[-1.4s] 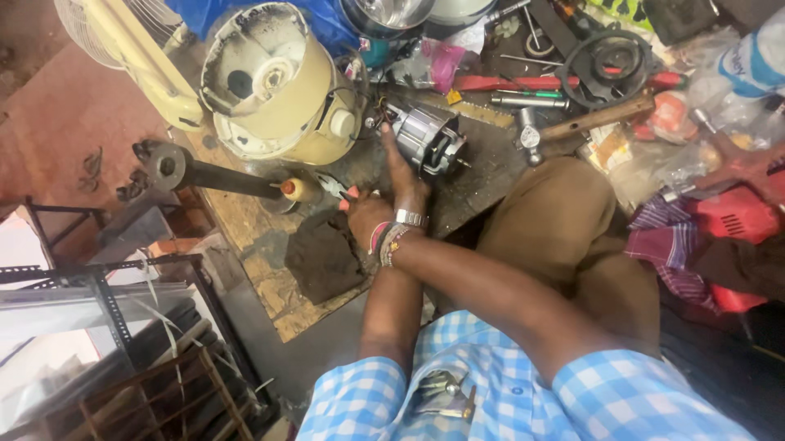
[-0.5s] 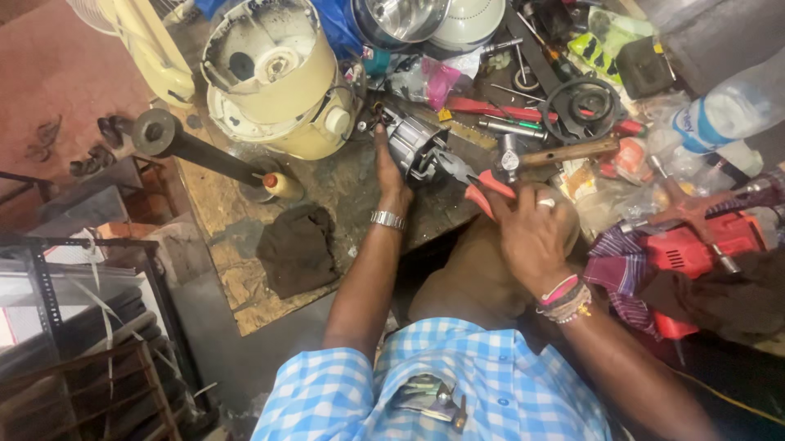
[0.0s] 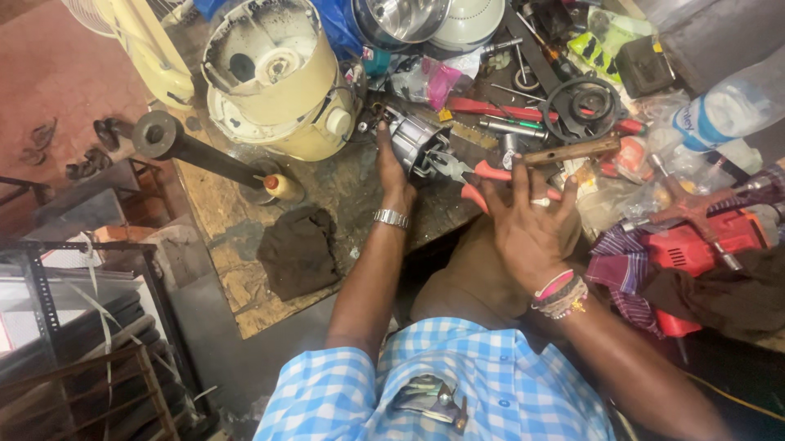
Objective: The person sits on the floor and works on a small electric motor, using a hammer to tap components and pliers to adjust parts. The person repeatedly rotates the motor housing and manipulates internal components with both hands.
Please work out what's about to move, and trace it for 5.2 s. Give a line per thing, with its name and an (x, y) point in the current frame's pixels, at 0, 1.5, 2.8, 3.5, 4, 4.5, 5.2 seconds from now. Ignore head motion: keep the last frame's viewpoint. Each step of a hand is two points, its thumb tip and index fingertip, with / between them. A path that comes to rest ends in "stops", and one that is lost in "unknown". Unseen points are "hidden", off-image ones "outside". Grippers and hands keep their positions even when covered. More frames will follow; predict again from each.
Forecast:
red-handled pliers: (478, 183) (470, 182) (469, 178) (471, 175) (473, 176) (471, 171) (473, 166)
right hand: (502, 209)/(488, 179) (495, 226)/(464, 185) (499, 222)/(466, 186) (491, 201)/(479, 169) (506, 217)/(465, 178) (499, 200)/(481, 167) (504, 191)/(474, 168)

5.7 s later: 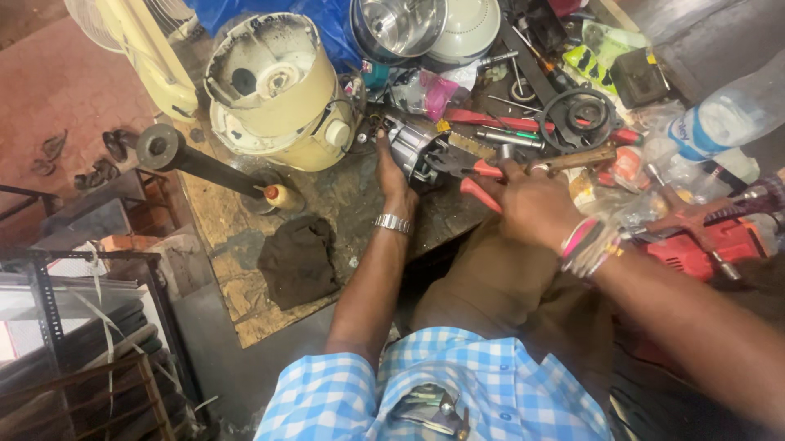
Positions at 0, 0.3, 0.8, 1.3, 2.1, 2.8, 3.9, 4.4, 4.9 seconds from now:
right hand: (507, 213)/(480, 182) (496, 202)/(482, 170) (498, 199)/(481, 167) (500, 198)/(480, 171) (499, 207)/(483, 176) (517, 201)/(495, 164) (501, 191)/(483, 166) (507, 210)/(472, 172) (513, 188)/(490, 161)

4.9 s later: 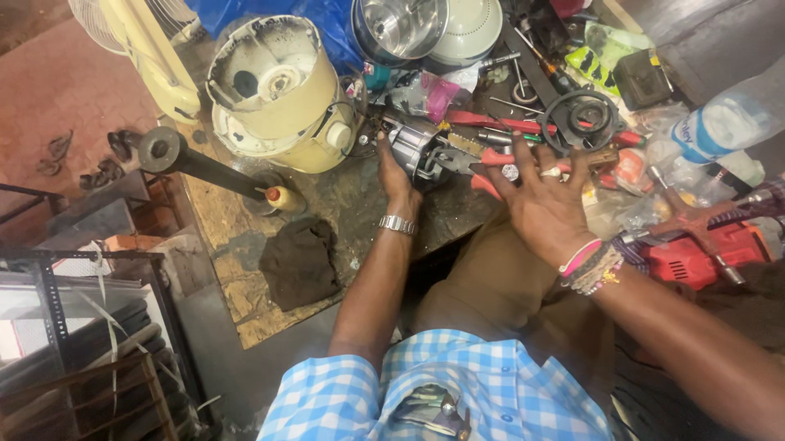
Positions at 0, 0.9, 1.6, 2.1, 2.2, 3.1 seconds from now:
red-handled pliers: (482, 170) (476, 171) (474, 171) (475, 169) (476, 173) (495, 186)
right hand: (515, 190)/(492, 163) (505, 193)/(484, 167) (501, 195)/(482, 167) (508, 205)/(475, 174) (505, 194)/(482, 172) (511, 223)/(506, 194)

